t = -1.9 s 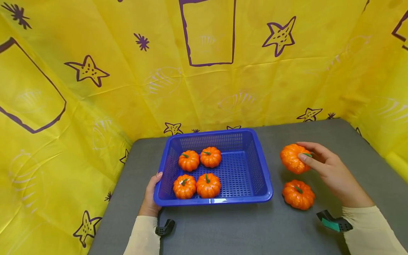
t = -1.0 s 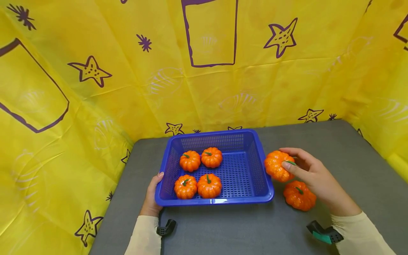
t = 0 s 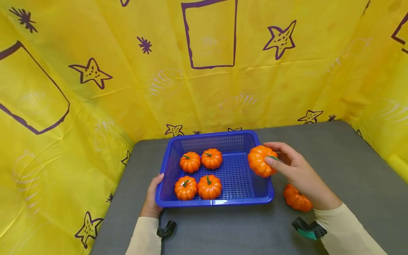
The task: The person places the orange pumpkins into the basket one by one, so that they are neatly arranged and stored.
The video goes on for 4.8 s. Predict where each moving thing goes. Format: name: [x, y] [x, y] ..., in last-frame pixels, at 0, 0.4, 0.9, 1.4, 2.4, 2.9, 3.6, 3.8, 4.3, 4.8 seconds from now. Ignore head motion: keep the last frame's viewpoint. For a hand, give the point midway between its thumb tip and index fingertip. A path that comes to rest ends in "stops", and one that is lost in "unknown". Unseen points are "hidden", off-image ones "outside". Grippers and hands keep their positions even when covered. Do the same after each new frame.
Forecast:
small orange pumpkin: [263, 161] [254, 157] [246, 153] [239, 150] [228, 146] [230, 153] [231, 157] stops
right hand: [264, 153] [254, 150] [245, 146] [237, 142] [225, 139] [227, 146] [227, 149] [228, 149] [225, 140] [233, 128]

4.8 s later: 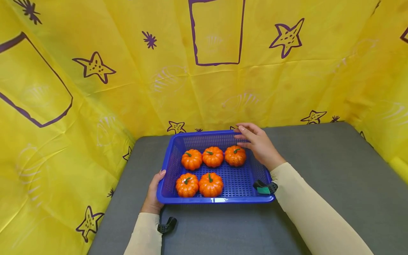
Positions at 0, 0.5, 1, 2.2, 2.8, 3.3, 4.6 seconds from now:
small orange pumpkin: [299, 196] [299, 196] [299, 196] [299, 196] [299, 196] [307, 198] [306, 188]
right hand: [236, 127] [244, 126] [249, 134] [286, 151] [296, 172] [295, 184] [300, 178]

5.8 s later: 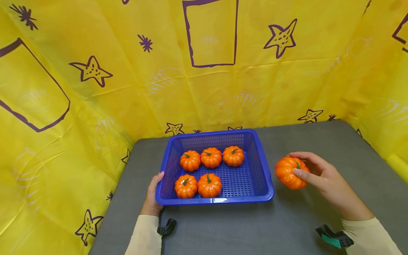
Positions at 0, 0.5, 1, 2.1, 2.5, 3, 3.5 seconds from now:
small orange pumpkin: [292, 173] [276, 171] [262, 172] [237, 170] [228, 171] [228, 174] [232, 178]
right hand: [291, 165] [275, 163] [262, 165] [233, 163] [224, 165] [222, 168] [225, 173]

